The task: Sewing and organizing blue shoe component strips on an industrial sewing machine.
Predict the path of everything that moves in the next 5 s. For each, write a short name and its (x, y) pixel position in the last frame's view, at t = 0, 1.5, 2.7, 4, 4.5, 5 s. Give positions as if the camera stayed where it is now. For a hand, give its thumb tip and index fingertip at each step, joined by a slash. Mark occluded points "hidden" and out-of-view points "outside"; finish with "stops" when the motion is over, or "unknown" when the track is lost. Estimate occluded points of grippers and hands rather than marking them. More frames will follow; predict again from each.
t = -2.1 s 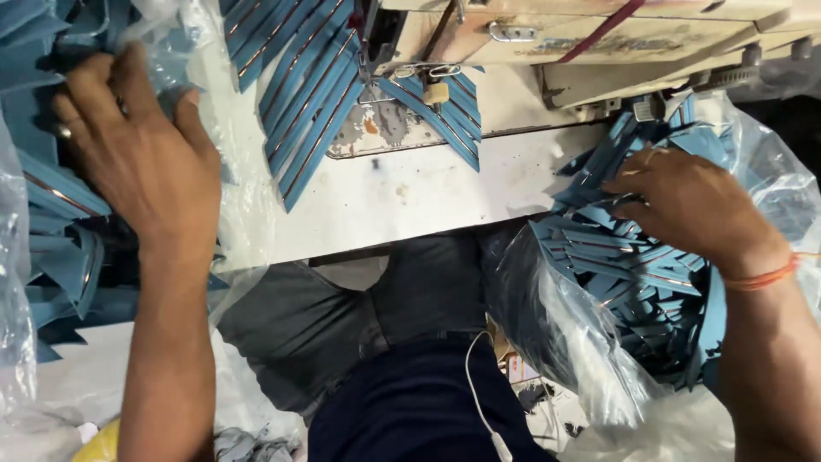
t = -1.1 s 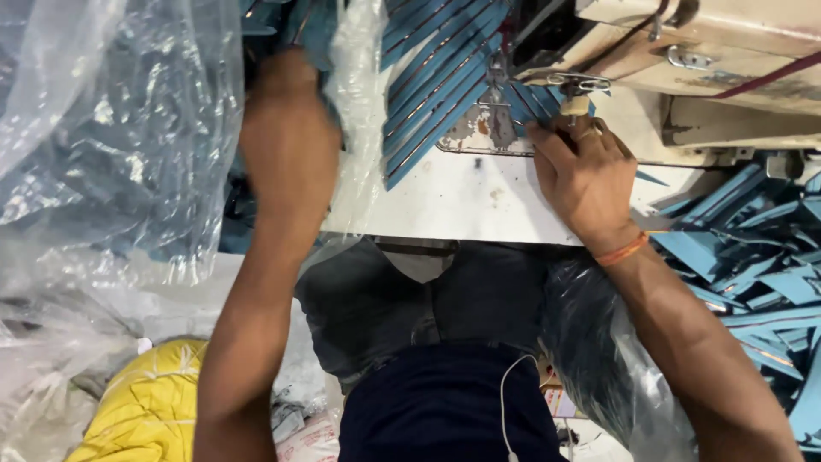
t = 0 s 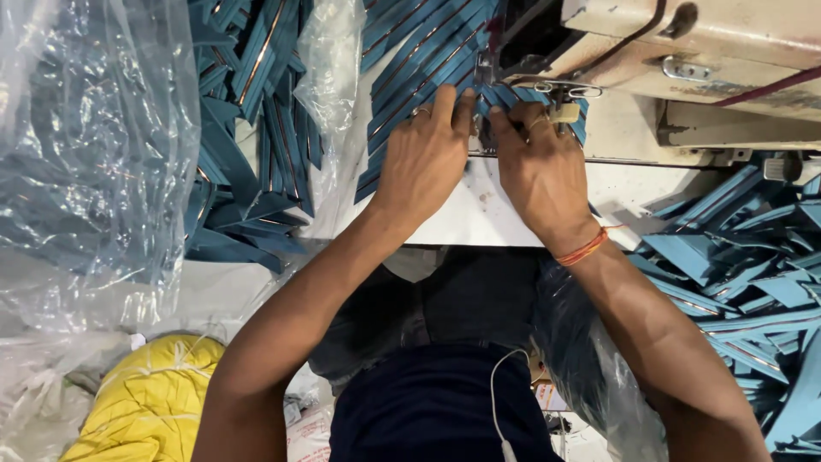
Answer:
blue strip with metallic trim: (513, 110) (522, 134) hidden hidden hidden hidden
blue strip with metallic trim: (382, 167) (396, 138) hidden hidden hidden hidden
blue strip with metallic trim: hidden (675, 250) (528, 140) (514, 102) (512, 95) (552, 136)
blue strip with metallic trim: hidden hidden (409, 151) (410, 129) (407, 120) (424, 124)
chain of sewn blue chevron strips: (430, 54) (416, 62) (444, 69) (438, 34) (433, 23) (406, 71)
left hand: (452, 128)/(460, 90) (284, 109)/(264, 72) (435, 148)/(456, 107) (451, 120)/(460, 80) (456, 102)/(461, 62) (396, 79)/(412, 25)
right hand: (506, 137)/(495, 110) (711, 257)/(723, 239) (508, 155)/(497, 132) (506, 131)/(490, 106) (502, 110)/(497, 84) (602, 167)/(615, 143)

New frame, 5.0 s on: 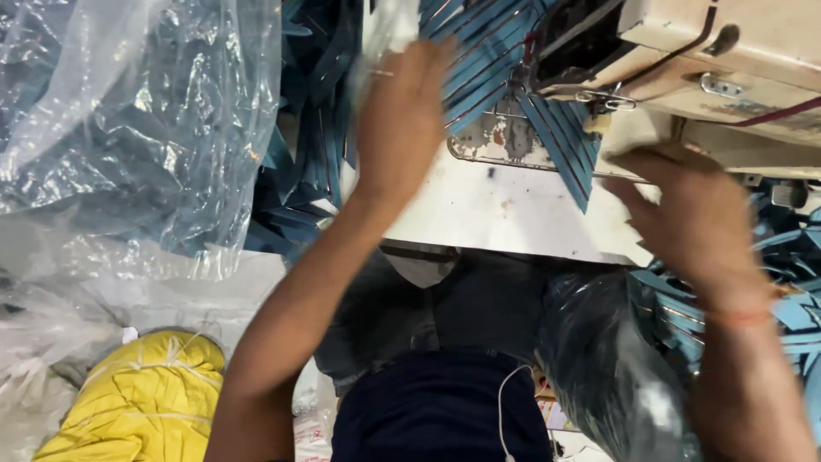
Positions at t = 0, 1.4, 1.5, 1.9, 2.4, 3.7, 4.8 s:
blue strip with metallic trim: hidden (543, 155) (540, 149) (539, 153) (522, 141) (520, 120) (541, 165)
blue strip with metallic trim: hidden (406, 178) (467, 191) (478, 133) (436, 134) (429, 125) (472, 132)
chain of sewn blue chevron strips: (485, 58) (485, 58) (485, 58) (474, 63) (474, 58) (458, 45) (476, 81)
left hand: (418, 90)/(437, 42) (388, 193)/(382, 172) (435, 210)/(442, 178) (471, 152)/(468, 111) (462, 142)/(481, 105) (467, 112)/(480, 68) (440, 143)/(424, 90)
right hand: (602, 182)/(615, 161) (561, 166)/(559, 139) (553, 162)/(548, 126) (530, 164)/(529, 131) (518, 161)/(515, 133) (512, 122)/(514, 103) (561, 194)/(565, 147)

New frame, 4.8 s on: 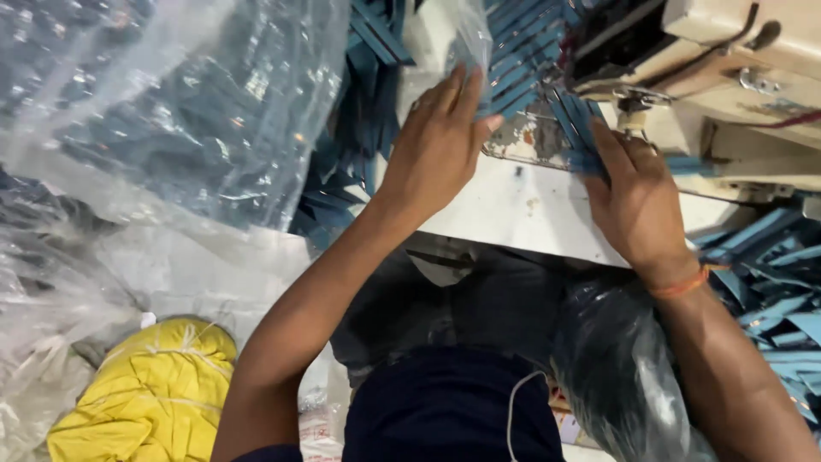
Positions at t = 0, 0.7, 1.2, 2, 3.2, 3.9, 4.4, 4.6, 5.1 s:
blue strip with metallic trim: (641, 164) (594, 141) (556, 126) (551, 104) (592, 137) hidden hidden hidden hidden
blue strip with metallic trim: hidden (494, 102) (444, 137) (442, 124) (474, 113) hidden hidden hidden hidden
blue strip with metallic trim: hidden hidden hidden hidden (430, 48) (445, 131) (440, 124) (440, 121) (434, 119)
blue strip with metallic trim: hidden hidden hidden hidden (722, 268) (550, 119) (553, 117) (556, 115) (550, 111)
chain of sewn blue chevron strips: (521, 51) (521, 51) (505, 41) (498, 27) (505, 51) (503, 39) (494, 33) (495, 31) (495, 22)
left hand: (473, 118)/(461, 65) (470, 113)/(500, 86) (495, 124)/(503, 94) (490, 107)/(505, 72) (407, 66)/(417, 57) (502, 123)/(501, 98) (492, 115)/(502, 84) (493, 110)/(501, 80) (496, 91)/(502, 61)
right hand: (590, 174)/(598, 127) (603, 158)/(602, 150) (542, 146)/(546, 109) (537, 124)/(542, 91) (717, 274)/(728, 250) (539, 127)/(546, 112) (532, 122)/(536, 94) (529, 118)/(536, 93) (535, 99)/(544, 81)

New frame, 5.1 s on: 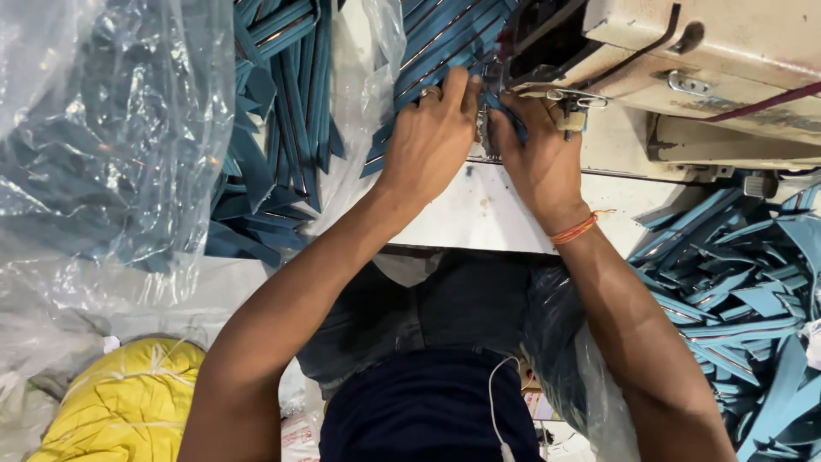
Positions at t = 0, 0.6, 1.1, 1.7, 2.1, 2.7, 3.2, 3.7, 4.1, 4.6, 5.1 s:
blue strip with metallic trim: (393, 144) (428, 132) (428, 132) hidden hidden hidden hidden hidden hidden hidden hidden
blue strip with metallic trim: (516, 123) (534, 149) (534, 149) hidden hidden hidden hidden hidden hidden hidden hidden
blue strip with metallic trim: hidden hidden (477, 165) (392, 161) (398, 159) (401, 145) (403, 139) (421, 137) (421, 137) hidden hidden
blue strip with metallic trim: hidden hidden (658, 310) (527, 131) (533, 128) (529, 116) (522, 120) (543, 146) (543, 146) hidden hidden
blue strip with metallic trim: hidden hidden hidden hidden hidden hidden hidden hidden (326, 81) (471, 119) (398, 167)
blue strip with metallic trim: hidden hidden hidden hidden hidden hidden hidden hidden (650, 288) (598, 184) (533, 155)
chain of sewn blue chevron strips: (449, 38) (441, 71) (441, 71) (462, 58) (456, 46) (457, 39) (462, 42) (464, 81) (464, 81) (464, 81) (455, 64)
left hand: (458, 108)/(462, 76) (281, 42)/(271, 7) (496, 181)/(489, 155) (468, 132)/(478, 115) (474, 120)/(473, 108) (483, 104)/(473, 103) (500, 114)/(479, 83) (343, 84)/(326, 75) (326, 104)/(306, 82) (434, 151)/(463, 97) (465, 128)/(471, 104)
right hand: (498, 116)/(506, 98) (649, 182)/(655, 161) (657, 320)/(668, 303) (522, 144)/(532, 132) (504, 142)/(508, 121) (505, 128)/(509, 108) (515, 132)/(521, 109) (704, 298)/(703, 276) (639, 297)/(649, 278) (581, 195)/(611, 174) (512, 154)/(519, 132)

